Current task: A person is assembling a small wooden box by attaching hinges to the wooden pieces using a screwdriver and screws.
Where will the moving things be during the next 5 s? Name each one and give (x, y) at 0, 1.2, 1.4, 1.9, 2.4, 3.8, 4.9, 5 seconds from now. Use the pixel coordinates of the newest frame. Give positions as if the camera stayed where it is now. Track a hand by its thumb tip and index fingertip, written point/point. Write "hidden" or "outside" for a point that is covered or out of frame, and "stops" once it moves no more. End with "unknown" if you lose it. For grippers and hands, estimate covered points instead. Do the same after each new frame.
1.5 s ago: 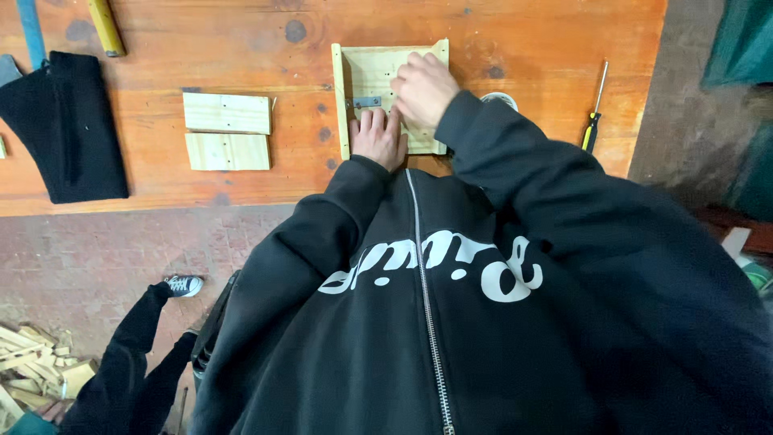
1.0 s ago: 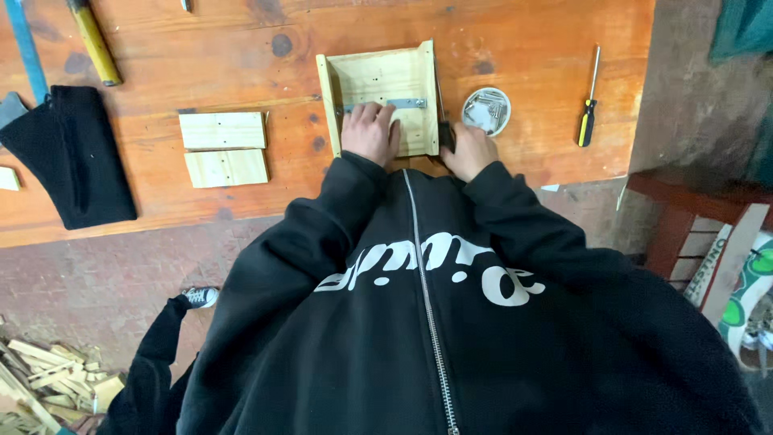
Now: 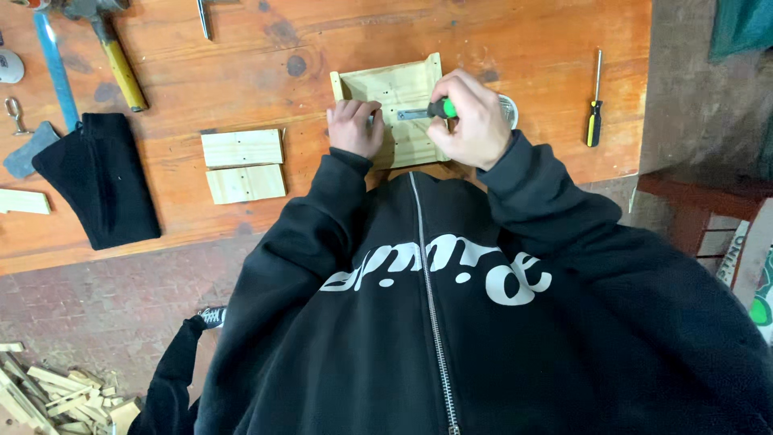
screwdriver with green and black handle: (437, 110) (398, 110) (393, 111) (397, 103) (389, 105) (393, 116) (399, 114) (401, 110)
left hand: (376, 111)/(378, 109) (402, 114)/(398, 103) (396, 111)/(388, 108) (404, 112)/(390, 111) (396, 110)/(389, 105) (394, 125)/(402, 106) (403, 127)/(407, 88) (405, 123)/(408, 84)
right hand: (444, 116)/(439, 103) (412, 116)/(395, 106) (389, 110)/(406, 108) (391, 111)/(409, 99) (375, 104)/(405, 109) (398, 121)/(405, 118) (403, 122)/(411, 113) (393, 117)/(410, 99)

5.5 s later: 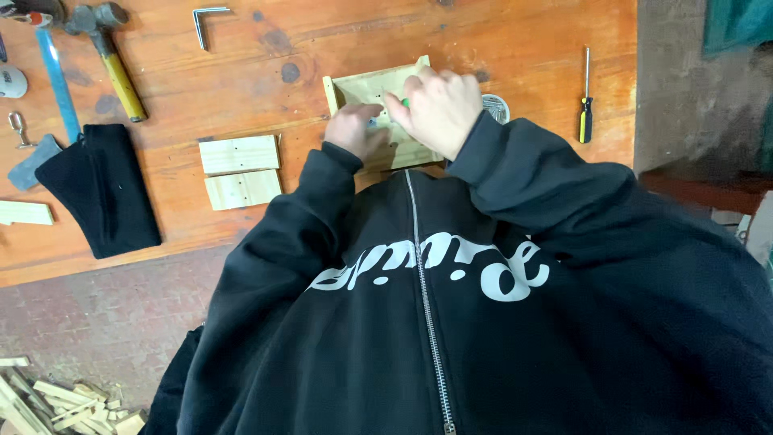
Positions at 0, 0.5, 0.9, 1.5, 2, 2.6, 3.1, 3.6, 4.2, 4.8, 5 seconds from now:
screwdriver with green and black handle: (403, 103) (505, 105) (460, 109) (460, 91) (426, 102) (418, 106) (399, 121) (402, 109) (406, 119) (423, 102) (489, 82)
left hand: (384, 130)/(382, 110) (360, 128)/(338, 113) (354, 140)/(341, 124) (354, 103)/(357, 90) (390, 134)/(390, 130) (396, 144)/(394, 125) stops
right hand: (385, 92)/(421, 98) (488, 126)/(494, 128) (455, 114)/(451, 123) (461, 98)/(468, 86) (423, 104)/(429, 94) (415, 109)/(420, 98) (387, 121)/(412, 109) (410, 131)/(403, 116) (420, 120)/(392, 105) (432, 100)/(424, 92) (495, 88)/(509, 84)

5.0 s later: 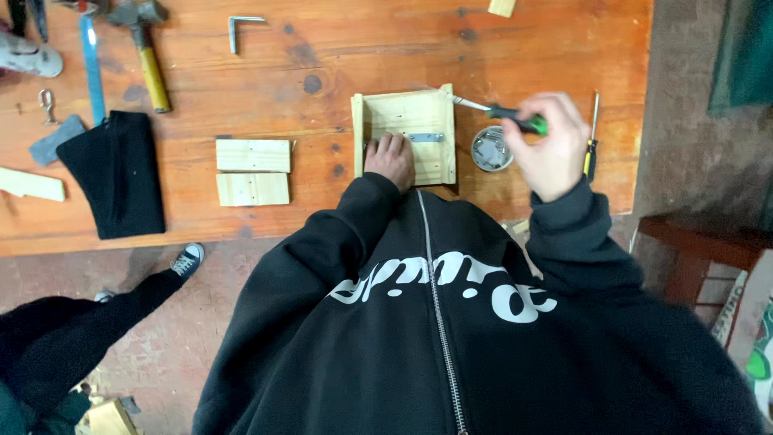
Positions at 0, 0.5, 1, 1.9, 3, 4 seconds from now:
small wooden box with metal brackets: (405, 138) (405, 138) (407, 139) (411, 84) (414, 69) (414, 69)
screwdriver with green and black handle: (502, 114) (478, 156) (466, 163) stops
left hand: (409, 163)/(407, 143) (370, 136)/(349, 111) (381, 166)/(364, 153) (356, 98)/(354, 95) (339, 189)/(333, 166) (372, 227)/(346, 195)
right hand: (508, 119)/(522, 118) (471, 165)/(481, 160) (457, 148)/(461, 146) (437, 95)/(450, 78) (430, 168)/(433, 157) (411, 213)/(419, 178)

